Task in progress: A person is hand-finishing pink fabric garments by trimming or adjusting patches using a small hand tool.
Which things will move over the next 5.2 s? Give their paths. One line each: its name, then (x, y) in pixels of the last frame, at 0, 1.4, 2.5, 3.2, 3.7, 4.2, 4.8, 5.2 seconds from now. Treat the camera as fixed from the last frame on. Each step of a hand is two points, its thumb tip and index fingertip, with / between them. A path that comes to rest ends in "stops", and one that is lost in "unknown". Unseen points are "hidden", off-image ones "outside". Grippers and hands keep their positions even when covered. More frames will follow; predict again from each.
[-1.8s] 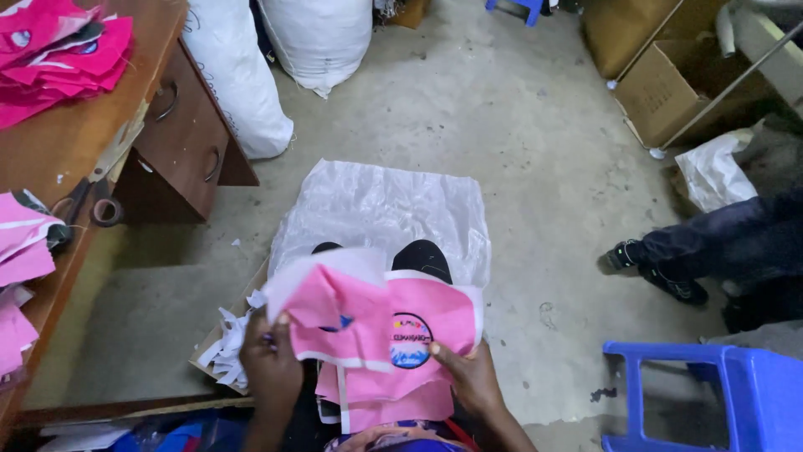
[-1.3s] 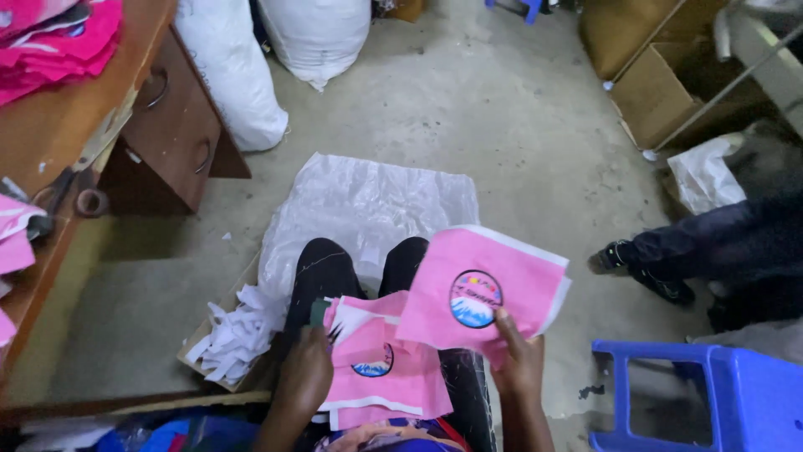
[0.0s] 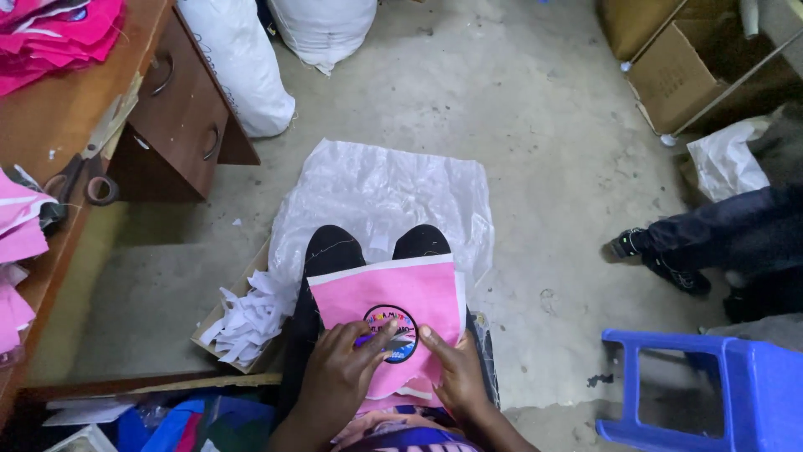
purple thread snips: (380, 335) (344, 328) (337, 321) (392, 343) (398, 341) (399, 340) (396, 338) (395, 332)
pink fabric piece with round patch: (391, 324) (393, 328) (390, 350) (398, 333) stops
left hand: (382, 356)/(395, 320) (359, 333)/(348, 296) (359, 321)/(353, 327) (395, 357)/(392, 323) (399, 360)/(395, 324) (401, 359)/(392, 320) (396, 350)/(392, 321) (395, 343)/(394, 317)
right hand: (422, 328)/(433, 317) (422, 330)/(412, 336) (435, 314)/(419, 318) (453, 306)/(421, 300) (460, 312)/(434, 302) (452, 314)/(424, 299) stops

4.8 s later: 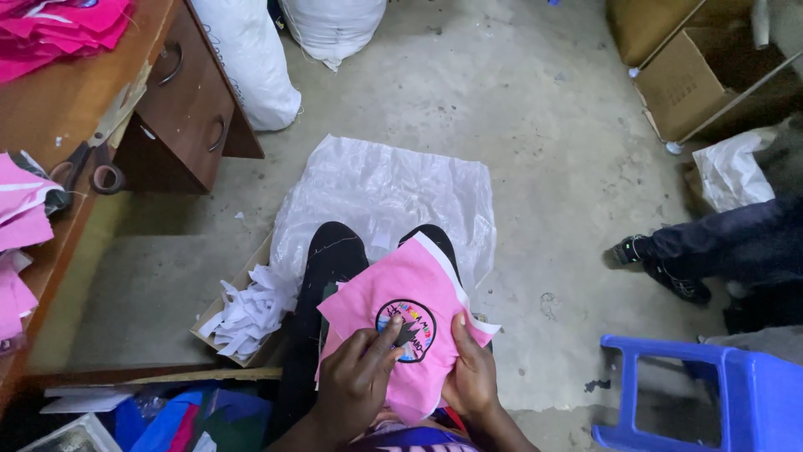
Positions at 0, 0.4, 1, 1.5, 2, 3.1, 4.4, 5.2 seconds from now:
purple thread snips: (400, 335) (399, 330) (315, 308) (357, 330) (395, 340) (402, 342) (391, 338) (391, 339)
pink fabric piece with round patch: (405, 326) (403, 326) (388, 289) (428, 298) (440, 303) (437, 308) (432, 301) (438, 302)
left hand: (399, 348)/(397, 318) (398, 341)/(399, 314) (343, 299)/(347, 290) (379, 327)/(359, 341) (398, 347)/(392, 316) (397, 353)/(397, 320) (387, 348)/(386, 317) (385, 353)/(389, 316)
right hand: (456, 314)/(425, 299) (456, 315)/(427, 297) (513, 299)/(442, 272) (415, 355)/(419, 332) (434, 354)/(427, 339) (425, 343)/(401, 323) (433, 334)/(416, 316) (436, 333)/(408, 328)

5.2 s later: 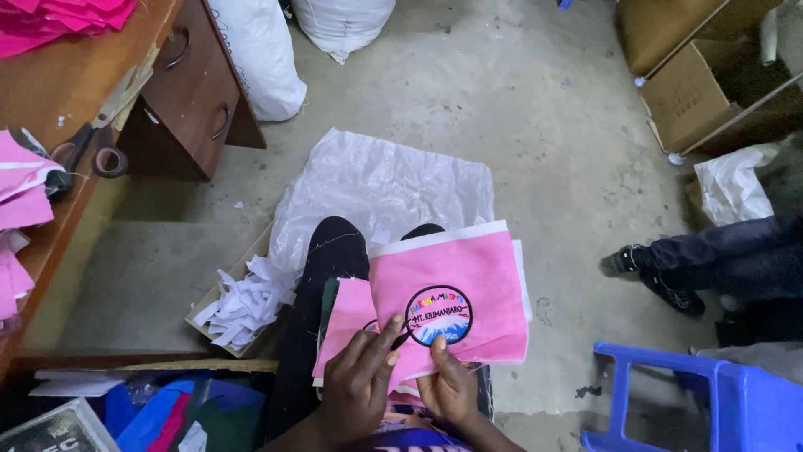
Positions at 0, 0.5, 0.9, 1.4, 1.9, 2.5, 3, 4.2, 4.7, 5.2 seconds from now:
pink fabric piece with round patch: (444, 304) (444, 303) (446, 303) (444, 301) (441, 301) (442, 302) (440, 301) (433, 314) stops
left hand: (391, 354)/(397, 317) (393, 342)/(398, 315) (390, 341)/(402, 317) (396, 347)/(405, 317) (394, 349)/(406, 318) (387, 348)/(405, 317) (376, 341)/(409, 318) (403, 352)/(407, 325) (399, 360)/(406, 329) (401, 360)/(409, 332)
right hand: (440, 335)/(412, 329) (440, 333)/(411, 332) (442, 334)/(414, 322) (442, 335)/(428, 313) (440, 334)/(424, 313) (440, 336)/(427, 311) (431, 346)/(422, 323) (432, 340)/(428, 315) (430, 342)/(423, 326) (432, 345)/(433, 315)

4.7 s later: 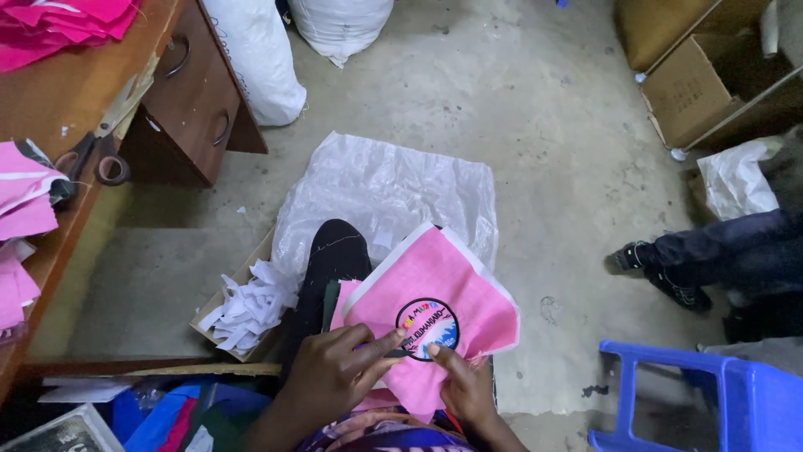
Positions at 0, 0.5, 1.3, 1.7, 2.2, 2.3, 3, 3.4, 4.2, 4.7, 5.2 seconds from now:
left hand: (397, 364)/(403, 333) (399, 364)/(405, 336) (389, 370)/(404, 338) (386, 365)/(402, 340) (382, 355)/(402, 336) (381, 353)/(402, 331) (395, 350)/(409, 334) (393, 358)/(408, 333) stops
right hand: (428, 345)/(420, 329) (429, 348)/(431, 318) (431, 350)/(424, 326) (428, 353)/(423, 325) (427, 350)/(424, 324) (428, 349)/(422, 322) (435, 344)/(427, 316) stops

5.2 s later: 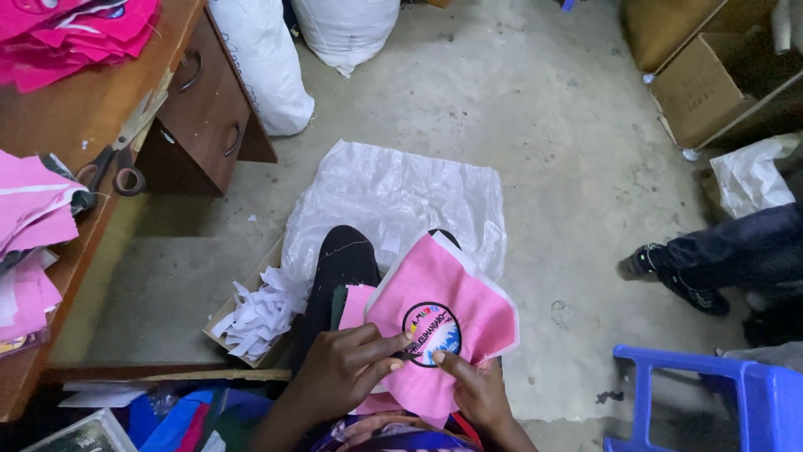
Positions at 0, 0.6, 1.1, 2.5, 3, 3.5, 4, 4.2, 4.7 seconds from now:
pink fabric piece with round patch: (435, 323) (430, 326) (415, 341) (433, 332) (430, 325) (427, 324) (428, 324) (431, 322) (423, 325)

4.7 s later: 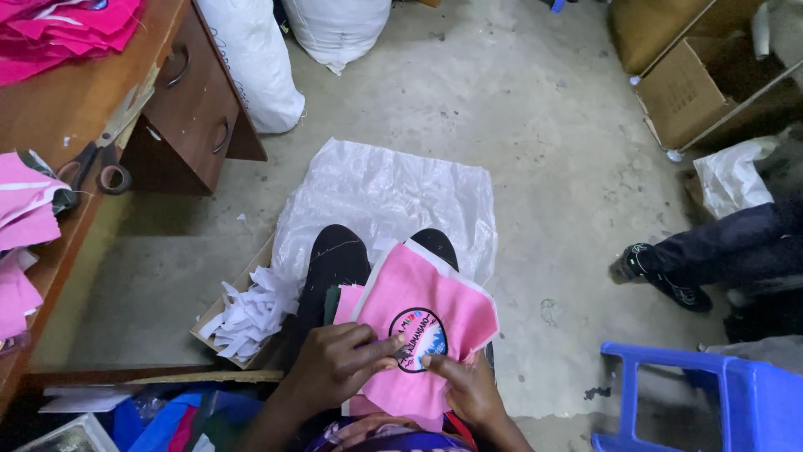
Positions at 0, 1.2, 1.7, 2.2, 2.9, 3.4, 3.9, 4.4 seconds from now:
purple thread snips: (393, 352) hidden outside (54, 298) (290, 300) (408, 338) (407, 350) (409, 360)
pink fabric piece with round patch: (420, 329) (289, 386) (289, 386) (289, 386) hidden hidden hidden hidden
pink fabric piece with round patch: (25, 205) (25, 205) outside (93, 238) (412, 327) (420, 325) (420, 337) (428, 325)
left hand: (393, 362)/(404, 338) (302, 267)/(312, 254) outside (73, 281)/(95, 274) (309, 299)/(294, 281) (408, 350)/(411, 316) (403, 361)/(410, 329) (406, 371)/(415, 344)

